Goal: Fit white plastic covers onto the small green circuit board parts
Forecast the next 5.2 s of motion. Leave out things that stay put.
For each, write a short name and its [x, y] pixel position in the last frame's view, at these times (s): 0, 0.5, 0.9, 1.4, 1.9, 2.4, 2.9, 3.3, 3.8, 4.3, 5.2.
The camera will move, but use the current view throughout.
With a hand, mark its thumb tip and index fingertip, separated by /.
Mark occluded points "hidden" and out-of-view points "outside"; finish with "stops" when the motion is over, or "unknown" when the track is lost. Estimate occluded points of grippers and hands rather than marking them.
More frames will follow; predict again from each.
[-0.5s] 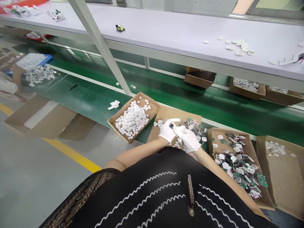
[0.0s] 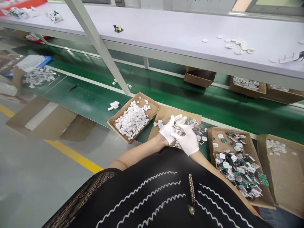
small green circuit board part: [174, 125] [174, 127] [175, 128] [176, 127] [178, 128] [180, 128] [180, 129] hidden hidden hidden [185, 129]
right hand: [174, 130]/[177, 125] [184, 127]/[187, 120] [192, 129]/[188, 126] [192, 130]/[186, 127] [183, 129]/[181, 125] [181, 134]/[182, 121] [184, 129]/[182, 123] [185, 133]/[182, 123] [186, 136]/[196, 120] [182, 134]/[185, 118] [189, 133]/[186, 122]

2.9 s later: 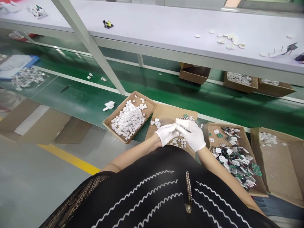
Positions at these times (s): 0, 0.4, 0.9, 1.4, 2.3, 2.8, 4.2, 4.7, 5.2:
left hand: [178, 127]/[177, 125] [178, 126]/[180, 124] [176, 126]/[179, 123] [178, 124]/[181, 123] [183, 131]/[185, 127] [184, 130]/[187, 129] [184, 129]/[187, 123] [180, 126]/[186, 123] unknown
right hand: [180, 126]/[178, 120] [181, 130]/[177, 120] [181, 133]/[190, 117] [178, 131]/[180, 115] [184, 129]/[181, 118] [179, 136]/[182, 118] [181, 131]/[185, 118] [177, 134]/[197, 115] [183, 132]/[188, 122]

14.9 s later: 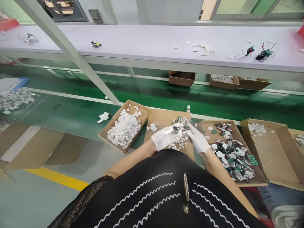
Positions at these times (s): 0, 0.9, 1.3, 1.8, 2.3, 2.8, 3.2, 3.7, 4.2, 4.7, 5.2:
right hand: [186, 129]/[185, 123] [183, 129]/[183, 123] [182, 131]/[182, 126] [179, 138]/[178, 125] [181, 136]/[186, 122] [182, 136]/[180, 127] [182, 135]/[182, 126] [186, 132]/[185, 116] [183, 133]/[179, 122] [182, 134]/[185, 123] [180, 135]/[183, 119]

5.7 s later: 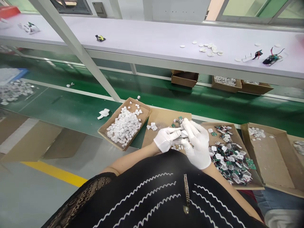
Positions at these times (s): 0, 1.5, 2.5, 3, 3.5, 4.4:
right hand: [183, 140]/[184, 122] [179, 136]/[183, 121] [183, 139]/[177, 129] [188, 145]/[181, 123] [184, 142]/[181, 126] [184, 138]/[181, 125]

